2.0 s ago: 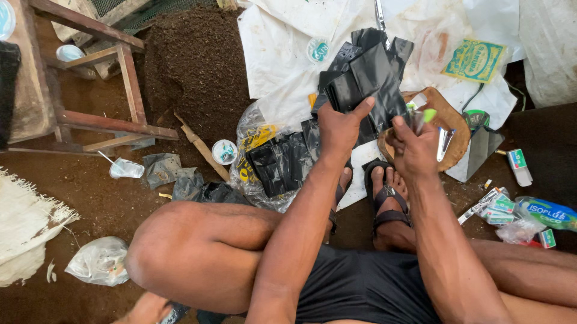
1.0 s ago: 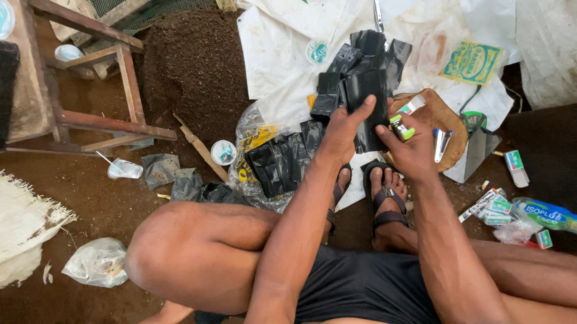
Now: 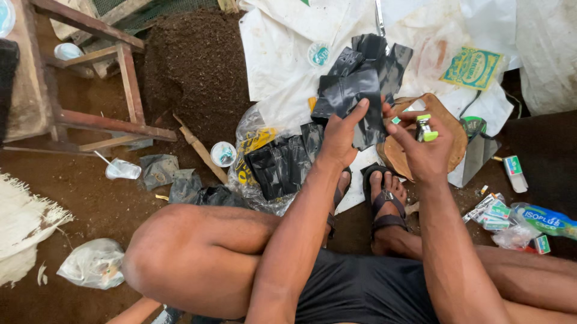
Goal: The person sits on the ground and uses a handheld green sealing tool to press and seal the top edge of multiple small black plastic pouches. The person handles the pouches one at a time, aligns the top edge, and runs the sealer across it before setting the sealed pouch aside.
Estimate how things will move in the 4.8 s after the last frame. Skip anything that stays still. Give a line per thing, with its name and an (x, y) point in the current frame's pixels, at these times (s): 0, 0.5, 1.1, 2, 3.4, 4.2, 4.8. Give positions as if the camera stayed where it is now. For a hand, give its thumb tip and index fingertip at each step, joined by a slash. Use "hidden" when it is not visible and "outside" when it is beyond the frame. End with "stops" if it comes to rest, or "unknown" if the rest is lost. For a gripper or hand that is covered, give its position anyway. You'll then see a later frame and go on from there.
bunch of black plastic pouches: (359, 101) (374, 109) (379, 110) (391, 115) (368, 105) (363, 101) (366, 99)
small green and metal stapler: (426, 129) (424, 129) (438, 124) (450, 127) (431, 125) (398, 135) (399, 132)
left hand: (366, 104)/(378, 100) (383, 114)/(381, 107) (368, 105)/(379, 108) (365, 115)/(376, 104) (383, 114)/(378, 99) (378, 101)/(370, 92) (384, 104)/(374, 109)
right hand: (389, 126)/(401, 117) (399, 123)/(406, 127) (412, 119)/(416, 111) (419, 124)/(422, 107) (403, 131)/(408, 115) (409, 132)/(393, 123) (408, 128)/(397, 124)

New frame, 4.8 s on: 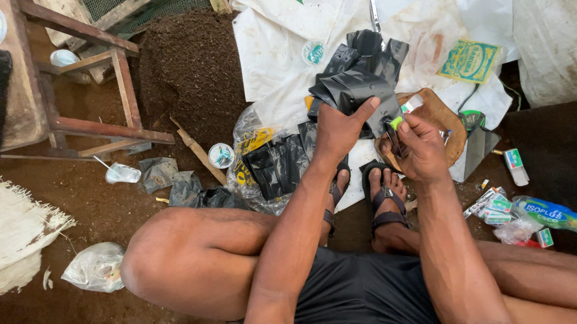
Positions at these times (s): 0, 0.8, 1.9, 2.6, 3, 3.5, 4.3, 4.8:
bunch of black plastic pouches: (359, 97) (358, 97) (361, 100) (364, 99) (351, 93) (348, 91) (352, 93) (354, 95)
small green and metal stapler: (394, 129) (403, 125) (386, 134) (421, 122) (423, 122) (400, 123) (387, 127) (391, 128)
left hand: (377, 101)/(368, 107) (374, 102)/(368, 98) (375, 99)/(368, 96) (373, 99)/(371, 94) (353, 92)/(352, 84) (354, 90)/(351, 87) (363, 94)/(359, 93) (363, 95)/(360, 94)
right hand: (403, 124)/(392, 121) (414, 121)/(398, 118) (395, 130)/(382, 130) (392, 122)/(397, 120) (414, 115)/(400, 116) (411, 118)/(395, 117) (397, 125)/(384, 123) (402, 122)/(389, 125)

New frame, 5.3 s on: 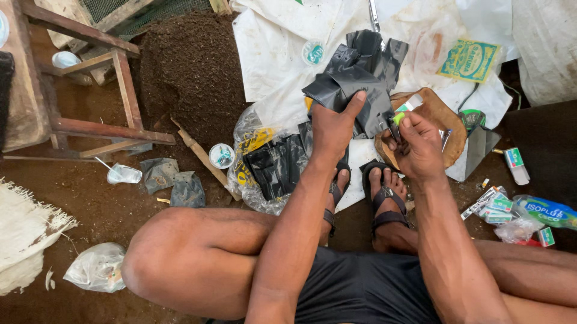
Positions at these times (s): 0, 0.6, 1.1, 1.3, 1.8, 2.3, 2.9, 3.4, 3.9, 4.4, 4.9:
small green and metal stapler: (396, 124) (390, 129) (382, 131) (382, 130) (430, 121) (406, 120) (421, 115) (391, 126) (389, 127) (389, 126) (397, 124)
left hand: (363, 95)/(359, 93) (361, 90)/(355, 88) (368, 91)/(354, 109) (368, 93)/(357, 105) (350, 92)/(361, 92) (370, 101)/(379, 99) (368, 101)/(364, 92) (350, 93)/(346, 81) (363, 97)/(362, 92) (365, 98)/(364, 96) (362, 98)/(361, 92)
right hand: (406, 121)/(397, 120) (401, 127)/(386, 125) (391, 128)/(381, 128) (389, 125)/(383, 130) (400, 120)/(412, 117) (374, 128)/(386, 122) (404, 114)/(405, 114) (400, 124)/(388, 115) (398, 124)/(386, 117) (398, 124)/(389, 121) (407, 121)/(395, 113)

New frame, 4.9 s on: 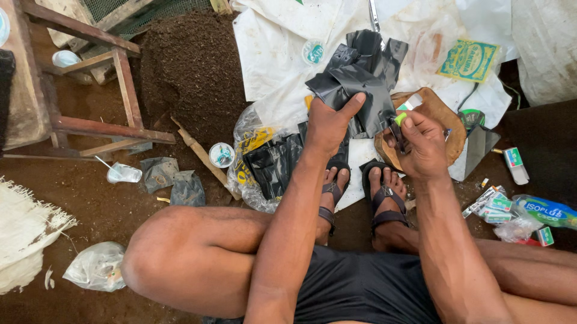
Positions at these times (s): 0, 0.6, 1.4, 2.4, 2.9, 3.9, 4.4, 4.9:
small green and metal stapler: (398, 124) (405, 122) (386, 130) (407, 117) (427, 116) (390, 127) stops
left hand: (362, 97)/(361, 92) (364, 99)/(361, 92) (369, 97)/(366, 98) (368, 99)/(375, 97) (374, 106)/(370, 98) (353, 90)/(354, 89) (357, 91)/(357, 95) (359, 92)/(358, 100)
right hand: (407, 121)/(396, 113) (415, 123)/(401, 118) (393, 128)/(385, 125) (374, 131)/(385, 116) (399, 113)/(402, 111) (398, 127)/(386, 120) stops

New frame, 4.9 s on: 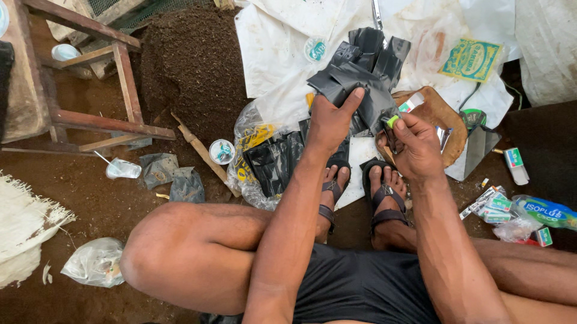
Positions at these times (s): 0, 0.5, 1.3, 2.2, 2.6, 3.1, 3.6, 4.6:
bunch of black plastic pouches: (355, 91) (355, 93) (358, 94) (353, 90) (355, 87) (357, 90) (365, 101) (348, 91)
small green and metal stapler: (390, 126) (399, 124) (402, 122) (387, 128) (385, 129) (385, 129) (431, 119) (403, 114)
left hand: (362, 91)/(360, 99) (361, 92)/(361, 98) (364, 95)/(364, 101) (366, 90)/(358, 96) (364, 89)/(356, 102) (367, 89)/(361, 97) (348, 88)/(363, 89) (353, 90)/(349, 85)
right hand: (399, 123)/(387, 119) (409, 120)/(397, 117) (411, 116)/(402, 117) (397, 123)/(384, 116) (394, 124)/(379, 120) (392, 124)/(384, 124) (402, 117)/(410, 117) (416, 111)/(398, 111)

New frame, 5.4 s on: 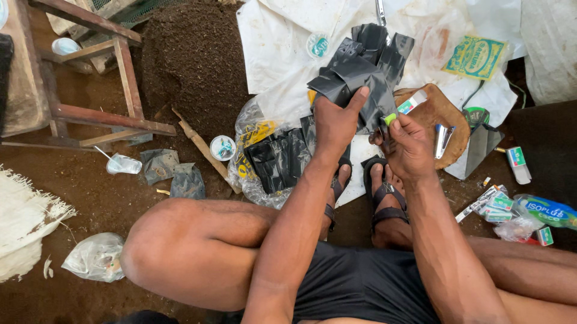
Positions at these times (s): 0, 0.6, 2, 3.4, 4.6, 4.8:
bunch of black plastic pouches: (355, 88) (357, 89) (355, 86) (362, 90) (359, 96) (363, 97)
small green and metal stapler: (388, 123) (387, 123) (385, 127) (385, 125) (412, 125) (422, 122)
right hand: (394, 122)/(383, 111) (393, 122)/(385, 117) (394, 125)/(381, 121) (389, 122)/(385, 126) (383, 118)/(386, 119) (393, 114)/(395, 115)

